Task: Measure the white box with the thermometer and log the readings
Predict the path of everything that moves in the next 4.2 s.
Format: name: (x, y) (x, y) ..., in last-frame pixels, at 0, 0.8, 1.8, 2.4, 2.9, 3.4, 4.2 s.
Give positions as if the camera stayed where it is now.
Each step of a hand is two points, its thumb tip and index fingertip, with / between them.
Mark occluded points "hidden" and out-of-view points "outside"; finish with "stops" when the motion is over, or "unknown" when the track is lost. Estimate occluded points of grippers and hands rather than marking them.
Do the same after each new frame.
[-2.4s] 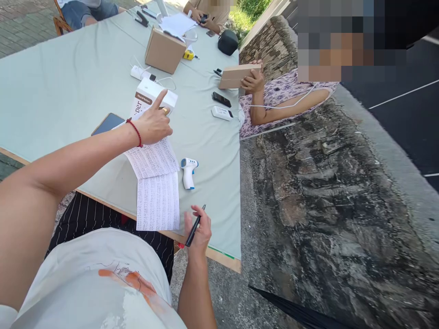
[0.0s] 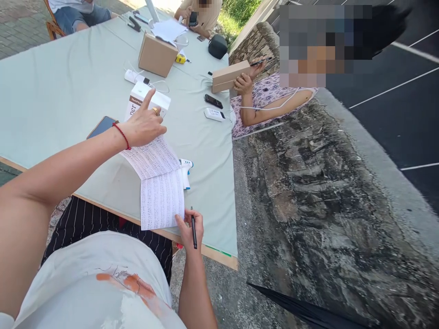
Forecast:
stack of white paper sheets: (158, 181) (163, 178) (142, 179) (140, 171) (147, 175) (159, 176) (146, 165)
black pen: (194, 229) (205, 236) (144, 202) (180, 204) (184, 201) (187, 206) (156, 212)
left hand: (153, 129)/(151, 135) (151, 135)/(157, 139) (137, 164)/(138, 165) (134, 164)/(137, 159) (129, 166)/(131, 160) (146, 203)/(147, 171) (141, 181)/(141, 171)
right hand: (178, 215)/(187, 213) (190, 216)/(198, 216) (135, 185)/(137, 182) (172, 185)/(175, 185) (169, 184)/(170, 181) (175, 183)/(180, 184) (143, 195)/(148, 192)

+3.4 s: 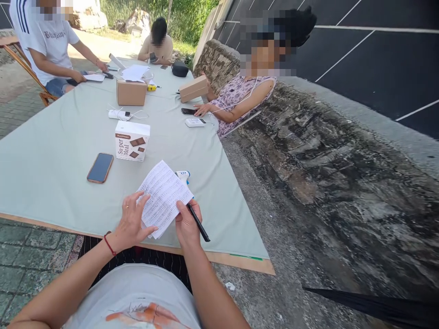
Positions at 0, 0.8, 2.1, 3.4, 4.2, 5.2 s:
stack of white paper sheets: (162, 197) (147, 191) (158, 215) (159, 221) (162, 236) (169, 222)
black pen: (197, 221) (167, 235) (205, 237) (198, 230) (193, 253) (208, 242)
left hand: (157, 227)/(149, 196) (146, 207)/(144, 197) (138, 193)/(135, 187) (135, 206)/(145, 199) (160, 233)/(165, 231) (154, 220)/(154, 207)
right hand: (178, 201)/(184, 200) (150, 221)/(155, 217) (176, 218)/(185, 217) (182, 214)/(186, 210) (177, 229)/(174, 224) (193, 212)/(191, 206)

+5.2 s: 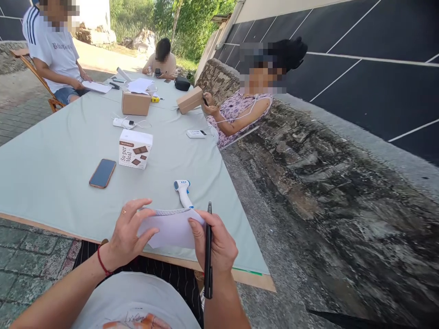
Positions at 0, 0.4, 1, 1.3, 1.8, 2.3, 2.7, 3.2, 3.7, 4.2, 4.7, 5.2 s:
stack of white paper sheets: (170, 228) (172, 229) (171, 222) (171, 222) (170, 222) (169, 228) (168, 231) (164, 221) (154, 218) stops
black pen: (209, 250) (209, 253) (205, 253) (205, 257) (200, 255) (201, 254) (198, 252) (176, 198) (179, 203) (167, 222) (167, 220) (170, 220)
left hand: (155, 226)/(156, 212) (159, 224)/(156, 217) (153, 224)/(156, 228) (151, 222)/(152, 226) (149, 218)/(150, 222) (159, 225)/(160, 222) (162, 228)/(162, 225) (156, 219)/(153, 227) (139, 221)/(135, 204) (152, 230)/(149, 202) (149, 257)/(157, 244) (139, 193)/(143, 192)
right hand: (193, 220)/(192, 213) (193, 221)/(193, 214) (190, 223)/(188, 209) (186, 225)/(182, 210) (182, 226)/(178, 218) (184, 225)/(182, 215) (178, 222)/(179, 216) (160, 182)/(161, 180) (171, 190)/(168, 186) (163, 209)/(159, 204) stops

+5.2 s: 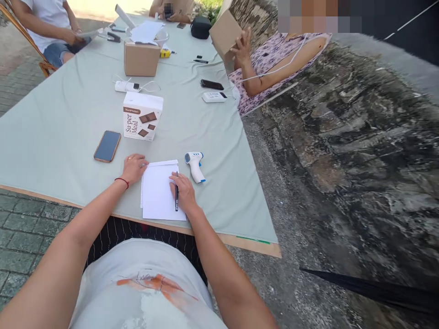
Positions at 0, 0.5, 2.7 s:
black pen: (176, 193) (159, 189) (157, 186)
left hand: (144, 167)/(148, 167) (147, 165)/(151, 163) (137, 135)/(134, 123)
right hand: (172, 183)/(167, 180) (154, 181)/(153, 175) (169, 186)/(169, 183)

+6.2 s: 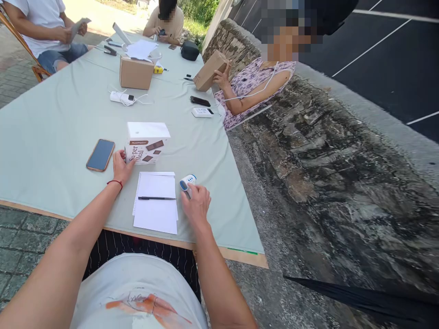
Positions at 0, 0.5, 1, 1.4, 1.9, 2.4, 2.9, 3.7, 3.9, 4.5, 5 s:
black pen: (156, 198) (179, 180) (165, 178) stops
left hand: (134, 160)/(124, 152) (139, 174)/(143, 172) (142, 181)/(145, 177) stops
right hand: (181, 194)/(184, 186) (173, 190)/(173, 191) (150, 174)/(151, 174) (151, 179)/(151, 182) stops

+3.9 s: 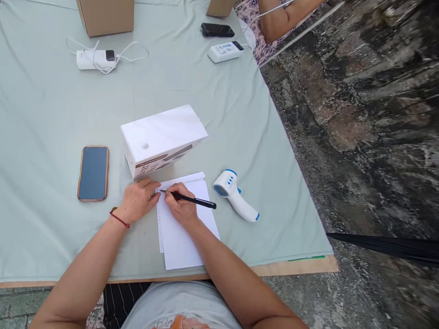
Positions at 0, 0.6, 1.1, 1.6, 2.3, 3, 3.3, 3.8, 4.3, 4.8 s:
white Super Meal box: (163, 141) (163, 141) (163, 141) (163, 141) (163, 141) (163, 141) (163, 141) (163, 141) (150, 142) (150, 147)
black pen: (189, 198) (190, 199) (191, 197) (191, 198) (192, 198) (200, 198) (205, 210) (189, 227) (184, 224) (184, 224)
white and blue infrared thermometer: (235, 196) (235, 196) (235, 196) (235, 196) (235, 196) (235, 196) (235, 196) (235, 196) (235, 196) (218, 179)
left hand: (156, 192)/(158, 186) (156, 192)/(159, 186) (156, 192)/(159, 186) (156, 192)/(159, 186) (156, 192)/(159, 186) (156, 192)/(159, 186) (155, 191)/(158, 185) (149, 184)/(152, 184) (140, 170)/(113, 145) (128, 162)/(126, 151)
right hand: (167, 194)/(169, 197) (168, 193)/(169, 196) (169, 193)/(170, 196) (169, 193)/(170, 196) (170, 192)/(172, 196) (175, 190)/(176, 193) (179, 186)/(178, 183) (197, 196)/(188, 191) (204, 195)/(200, 186) (207, 183)/(206, 186)

